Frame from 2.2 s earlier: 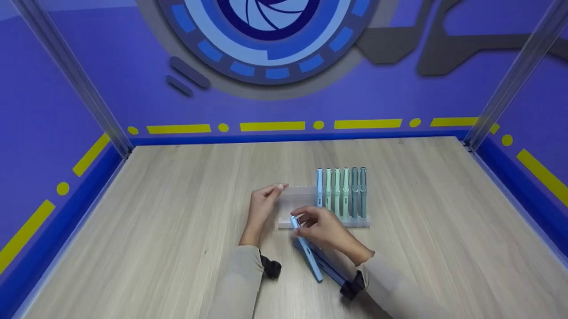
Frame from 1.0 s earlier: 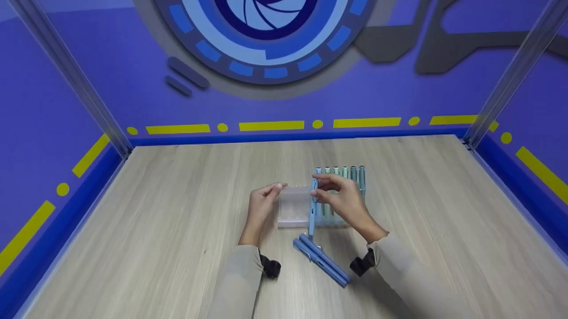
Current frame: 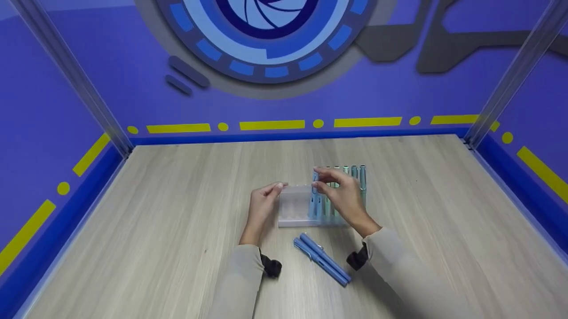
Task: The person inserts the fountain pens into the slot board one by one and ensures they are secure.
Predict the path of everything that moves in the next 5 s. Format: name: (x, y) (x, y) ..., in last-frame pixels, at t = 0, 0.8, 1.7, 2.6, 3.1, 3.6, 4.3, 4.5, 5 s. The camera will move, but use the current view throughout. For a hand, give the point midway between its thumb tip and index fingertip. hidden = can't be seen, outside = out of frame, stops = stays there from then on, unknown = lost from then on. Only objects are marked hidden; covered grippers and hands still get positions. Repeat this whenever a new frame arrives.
right hand: (316, 180) (314, 182) (312, 177) (312, 174) (313, 184) (316, 220) (317, 240) (315, 241) (314, 244)

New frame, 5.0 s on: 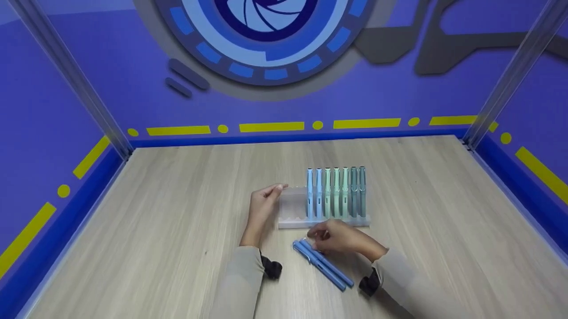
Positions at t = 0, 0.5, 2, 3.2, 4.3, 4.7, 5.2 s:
dark blue fountain pen: (328, 262) (329, 267) (325, 269) (328, 264) (321, 226) (316, 211) (310, 200)
right hand: (314, 245) (318, 247) (313, 247) (317, 240) (318, 201) (319, 187) (317, 181)

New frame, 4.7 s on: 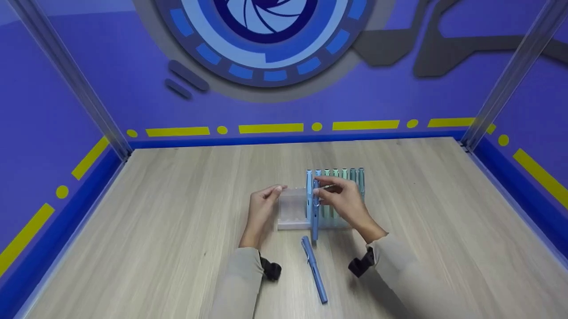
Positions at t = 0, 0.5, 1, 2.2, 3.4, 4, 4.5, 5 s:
dark blue fountain pen: (315, 212) (309, 201) (305, 196) (302, 198) stops
right hand: (318, 188) (316, 182) (312, 182) (306, 183) (303, 179) (303, 179) (304, 186) (306, 213)

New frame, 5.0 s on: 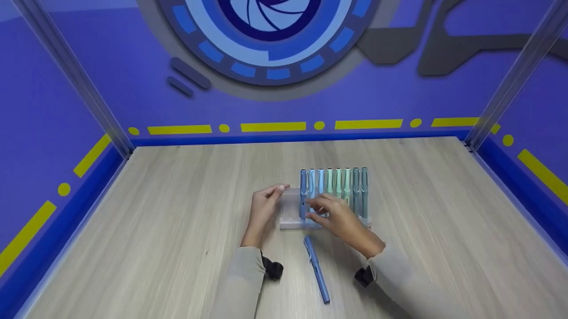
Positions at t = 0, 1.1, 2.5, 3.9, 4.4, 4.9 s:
dark blue fountain pen: (317, 269) (317, 268) (323, 271) (308, 226) (302, 203) (300, 195)
right hand: (309, 213) (307, 245) (311, 251) (308, 202) (307, 184) (306, 181)

